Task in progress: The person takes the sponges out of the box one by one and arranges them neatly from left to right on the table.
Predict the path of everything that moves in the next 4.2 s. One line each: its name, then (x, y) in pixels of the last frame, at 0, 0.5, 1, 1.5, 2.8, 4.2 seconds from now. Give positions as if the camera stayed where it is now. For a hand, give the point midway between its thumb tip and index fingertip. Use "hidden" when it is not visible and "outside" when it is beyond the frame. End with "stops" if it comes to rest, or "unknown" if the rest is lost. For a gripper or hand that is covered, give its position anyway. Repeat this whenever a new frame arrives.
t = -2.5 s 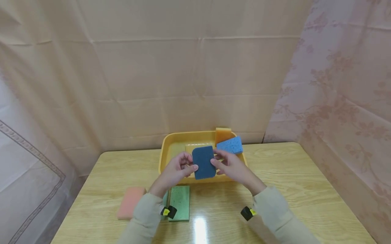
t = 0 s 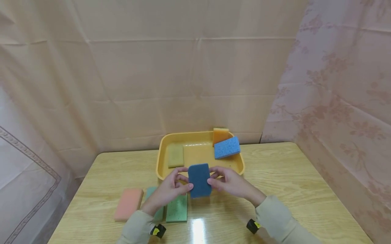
dark blue scouring sponge: (200, 180) (201, 189) (201, 193) (200, 195) (199, 199) (199, 199)
left hand: (192, 177) (193, 186) (193, 188) (193, 192) (193, 196) (193, 196)
right hand: (208, 176) (209, 183) (209, 187) (208, 189) (208, 193) (207, 192)

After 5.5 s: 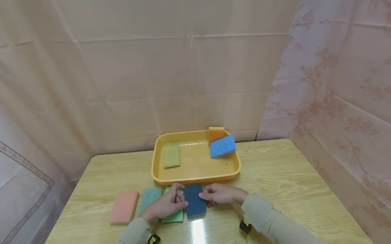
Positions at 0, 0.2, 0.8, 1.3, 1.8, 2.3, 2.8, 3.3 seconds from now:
left hand: (187, 195) (187, 195) (188, 195) (188, 195) (188, 195) (187, 195) (187, 193) (179, 175)
right hand: (204, 198) (203, 198) (203, 198) (203, 198) (204, 198) (203, 196) (197, 190) (192, 162)

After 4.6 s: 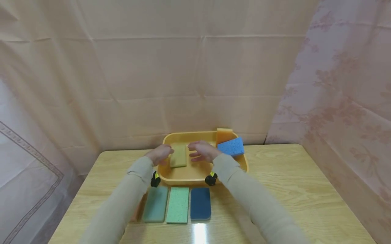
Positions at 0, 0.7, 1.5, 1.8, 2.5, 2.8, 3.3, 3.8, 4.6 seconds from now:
yellow sponge: (178, 156) (178, 156) (178, 156) (179, 156) (182, 157) (184, 158) (188, 159) (190, 159) (192, 154)
left hand: (174, 150) (175, 152) (176, 153) (177, 153) (179, 153) (180, 154) (183, 156) (184, 155) (189, 154)
right hand: (188, 147) (186, 150) (185, 153) (186, 153) (189, 155) (191, 155) (194, 156) (195, 156) (199, 152)

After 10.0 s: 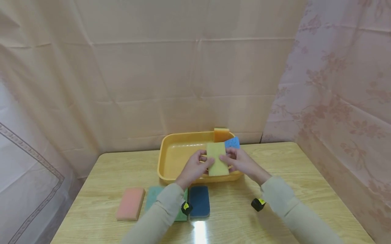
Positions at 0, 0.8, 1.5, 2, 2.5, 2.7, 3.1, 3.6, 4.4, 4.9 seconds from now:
yellow sponge: (218, 159) (219, 164) (222, 171) (222, 173) (223, 176) (223, 176) (222, 179) (221, 185) (222, 190) (221, 194)
left hand: (214, 156) (215, 161) (217, 168) (218, 170) (219, 174) (218, 178) (215, 184) (213, 188) (213, 193) (214, 196)
right hand: (220, 155) (222, 160) (226, 169) (227, 176) (230, 179) (230, 180) (230, 183) (229, 188) (227, 192) (228, 196)

